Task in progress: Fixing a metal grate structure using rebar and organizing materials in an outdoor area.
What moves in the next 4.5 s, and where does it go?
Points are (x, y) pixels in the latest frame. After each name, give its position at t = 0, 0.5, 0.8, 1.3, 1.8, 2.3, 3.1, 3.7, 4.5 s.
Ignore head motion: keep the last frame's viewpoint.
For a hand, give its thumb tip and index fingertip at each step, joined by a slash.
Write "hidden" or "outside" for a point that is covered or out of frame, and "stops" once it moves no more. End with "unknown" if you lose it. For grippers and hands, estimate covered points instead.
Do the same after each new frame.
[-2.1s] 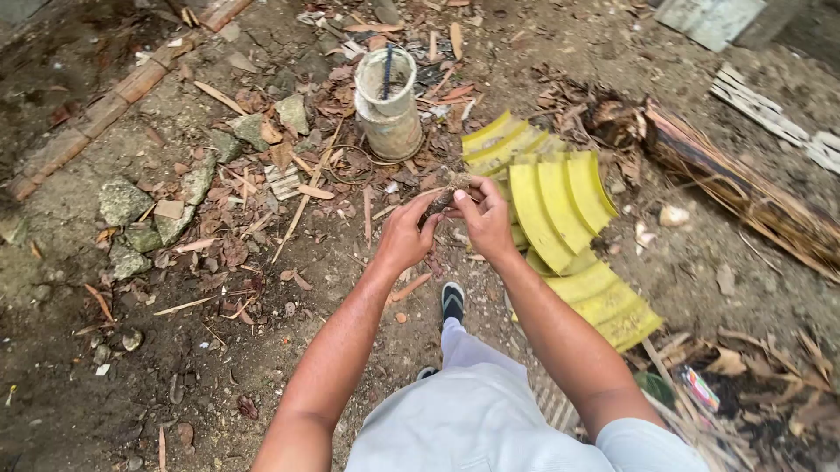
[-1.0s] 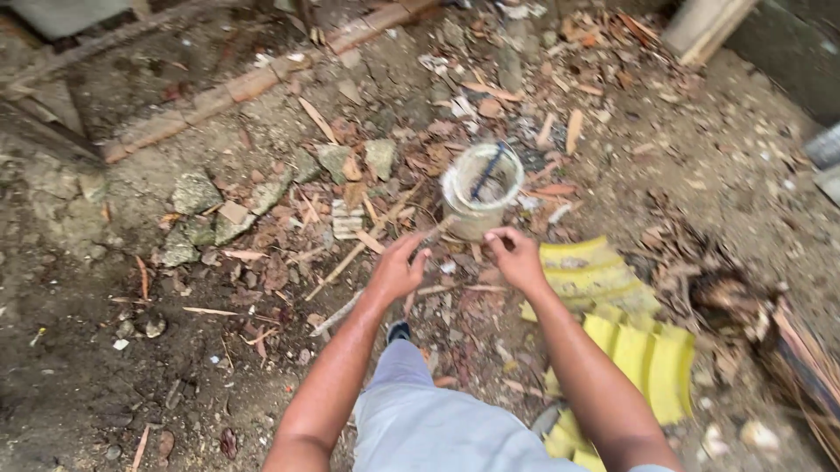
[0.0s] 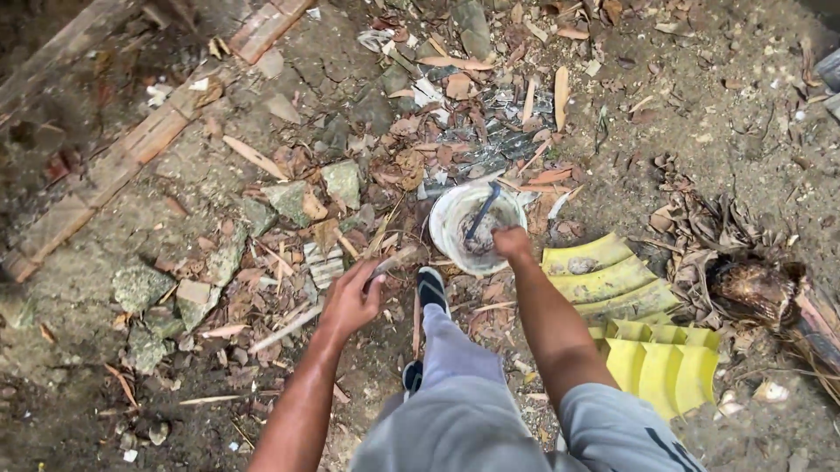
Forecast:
long weathered wooden stick: (335, 300) (339, 263) (333, 255) (319, 254) (356, 253) (369, 242) (305, 308) (307, 314) (315, 300)
blue crowbar: (482, 212) (483, 224) (487, 229) (510, 225) (541, 228) (483, 268) (505, 263) (545, 280) (565, 305)
left hand: (379, 278)/(379, 257) (370, 260)/(365, 248) (369, 245)/(366, 234) (359, 245)/(358, 236) (393, 250)/(386, 225) (408, 200)/(419, 187) (455, 220)/(466, 202) (461, 230)/(465, 218) (477, 235)/(483, 228)
right hand: (492, 228)/(500, 235) (491, 209)/(509, 216) (494, 217)/(513, 224) (502, 228)/(522, 229) (543, 208)/(529, 226) (476, 281)/(469, 277) (510, 283)/(509, 273) (534, 291)/(534, 277) (553, 312)/(551, 301)

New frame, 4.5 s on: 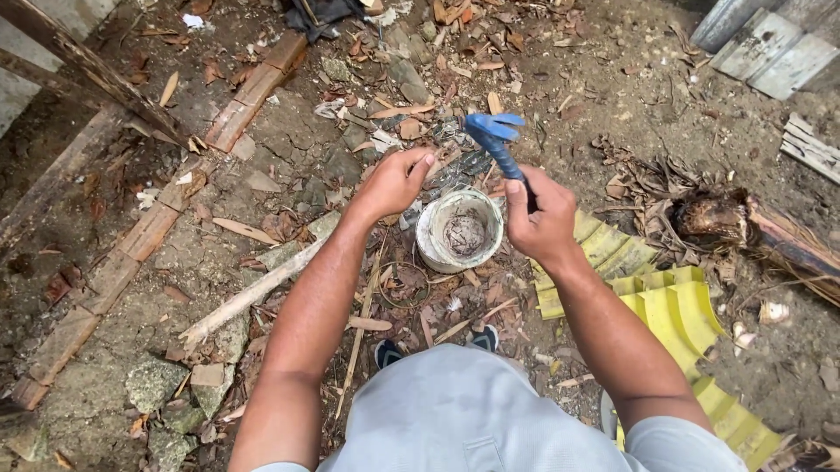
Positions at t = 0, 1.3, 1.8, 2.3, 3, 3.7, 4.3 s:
long weathered wooden stick: (307, 256) (316, 252) (311, 247) (305, 254) (297, 256) (317, 249) (426, 203)
blue crowbar: (513, 173) (514, 181) (496, 186) (493, 182) (490, 186) (513, 166) (486, 169)
left hand: (432, 158)/(437, 159) (439, 166)/(446, 160) (435, 169)/(438, 174) (429, 170)/(436, 170) (431, 170)/(431, 177) (433, 163)/(432, 177) (439, 177)/(434, 209)
right hand: (506, 181)/(503, 180) (511, 185)/(511, 180) (501, 193)/(505, 188) (498, 197)/(502, 186) (497, 194)/(500, 180) (510, 179)/(509, 181) (464, 184)/(470, 188)

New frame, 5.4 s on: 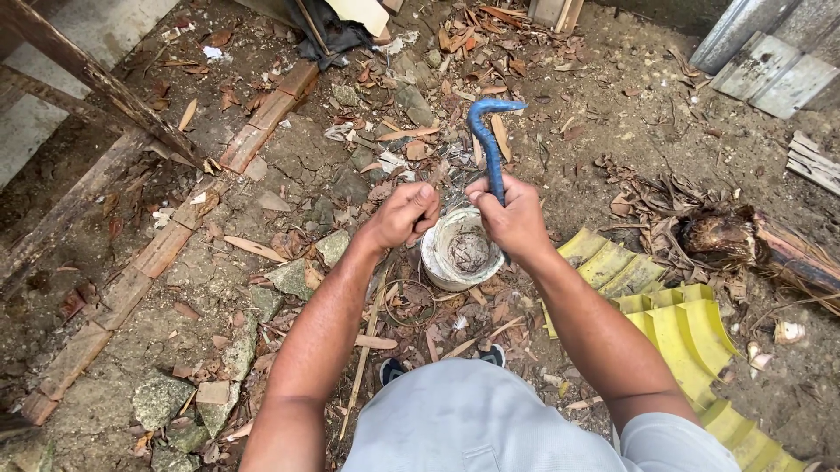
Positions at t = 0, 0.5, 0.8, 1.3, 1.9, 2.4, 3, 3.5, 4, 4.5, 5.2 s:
long weathered wooden stick: (415, 223) (416, 189) (417, 186) (415, 180) (412, 186) (413, 187) (411, 186) (420, 187) stops
blue crowbar: (495, 173) (482, 212) (482, 212) (478, 207) (468, 223) stops
left hand: (428, 188)/(427, 216) (421, 176)/(433, 176) (423, 181)/(423, 167) (422, 177)/(428, 192) (425, 192)/(419, 178) (425, 192)/(415, 178) (425, 190)/(420, 192) (431, 191)/(423, 181) stops
right hand: (474, 191)/(472, 197) (485, 218)/(486, 214) (485, 222)/(484, 214) (482, 220)/(481, 209) (474, 235)/(473, 220) stops

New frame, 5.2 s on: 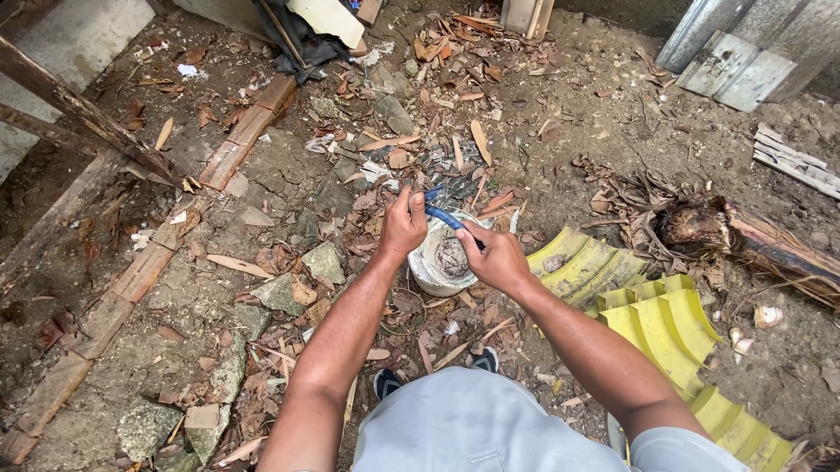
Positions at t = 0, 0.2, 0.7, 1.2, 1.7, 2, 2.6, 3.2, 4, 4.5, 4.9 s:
long weathered wooden stick: (413, 191) (415, 190) (419, 193) (417, 270) (396, 262) (392, 260) (408, 222) (391, 198) (464, 199) (642, 296) outside
blue crowbar: (457, 226) (458, 225) (461, 226) (450, 225) (465, 224) (471, 233) (502, 254) (528, 261) (531, 349) outside outside
left hand: (422, 194)/(413, 187) (422, 196)/(418, 204) (425, 196)/(430, 192) (416, 185)/(419, 191) (433, 201)/(434, 197) (435, 200)/(433, 204) (431, 213)/(424, 199) (353, 129)/(354, 116) (436, 82)/(444, 103) (720, 211)/(739, 209) outside
right hand: (460, 234)/(462, 224) (462, 234)/(465, 225) (466, 234)/(464, 231) (449, 230)/(450, 225) (463, 230)/(466, 226) (470, 240)/(476, 239) (500, 257)/(505, 262) (516, 266)/(514, 274) (512, 344)/(535, 340) outside outside

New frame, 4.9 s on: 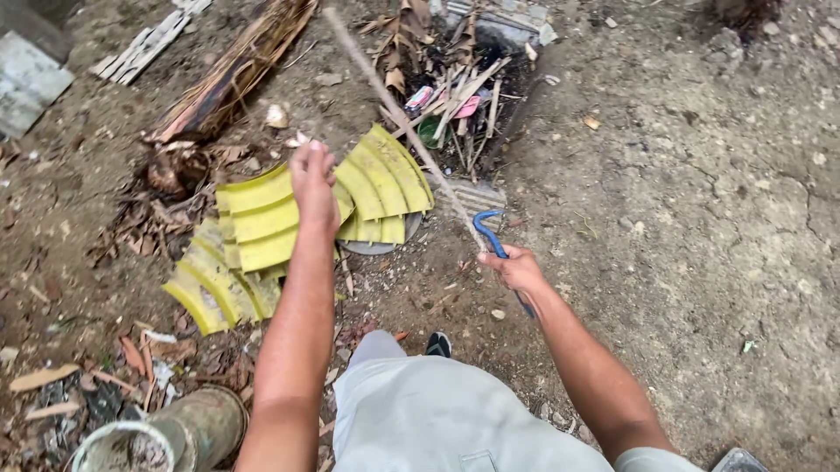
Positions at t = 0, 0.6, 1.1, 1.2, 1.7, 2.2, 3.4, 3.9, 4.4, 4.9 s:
long weathered wooden stick: (407, 128) (483, 131) (529, 78) (537, 57) (537, 39) (537, 39) (537, 39) (537, 39) (537, 39) hidden
blue crowbar: (500, 253) (490, 221) (515, 153) (526, 133) (547, 98) (533, 74) (483, 86) (469, 115) (462, 146) (442, 248)
dark rusty metal bar: hidden hidden hidden hidden hidden hidden (553, 160) (558, 134) (574, 82) (475, 132)
left hand: (312, 145)/(309, 144) (352, 129)/(349, 123) (386, 88)/(383, 86) (399, 79)/(396, 77) (458, 62)/(451, 62) (523, 79)/(545, 98) (488, 90)/(495, 113) (473, 116)/(485, 135) (470, 146)/(484, 163) (452, 242)/(467, 252)
right hand: (478, 258)/(484, 261) (474, 210)/(481, 219) (496, 148)/(501, 153) (507, 127)/(511, 132) (531, 93)/(540, 99) (525, 62)/(523, 68) (569, 162)/(570, 164) (571, 127)/(576, 127) (564, 70)/(554, 64) (478, 97)/(463, 93)

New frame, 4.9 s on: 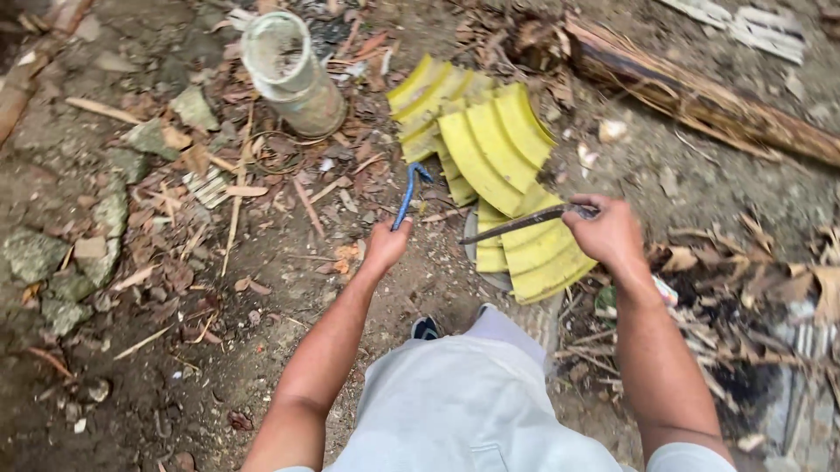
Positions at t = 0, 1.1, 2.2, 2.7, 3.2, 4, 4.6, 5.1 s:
blue crowbar: (403, 210) (262, 149) (270, 92) (283, 101) (278, 85) (276, 100) (276, 100) hidden
dark rusty metal bar: (528, 220) (328, 55) (269, 36) (272, 28) (287, 28) (328, 85) (320, 123) (203, 146)
left hand: (409, 217)/(406, 237) (266, 150)/(275, 169) (275, 98)/(275, 106) (287, 115)/(280, 113) (287, 92)/(287, 93) (212, 68)/(213, 67) (127, 137)/(127, 135) (59, 193)/(65, 191)
right hand: (567, 215)/(575, 200) (332, 42)/(339, 35) (264, 32)/(279, 28) (269, 24)/(284, 25) (276, 27)/(293, 25) (329, 56)/(345, 55) (317, 114)/(322, 121) (199, 118)/(204, 124)

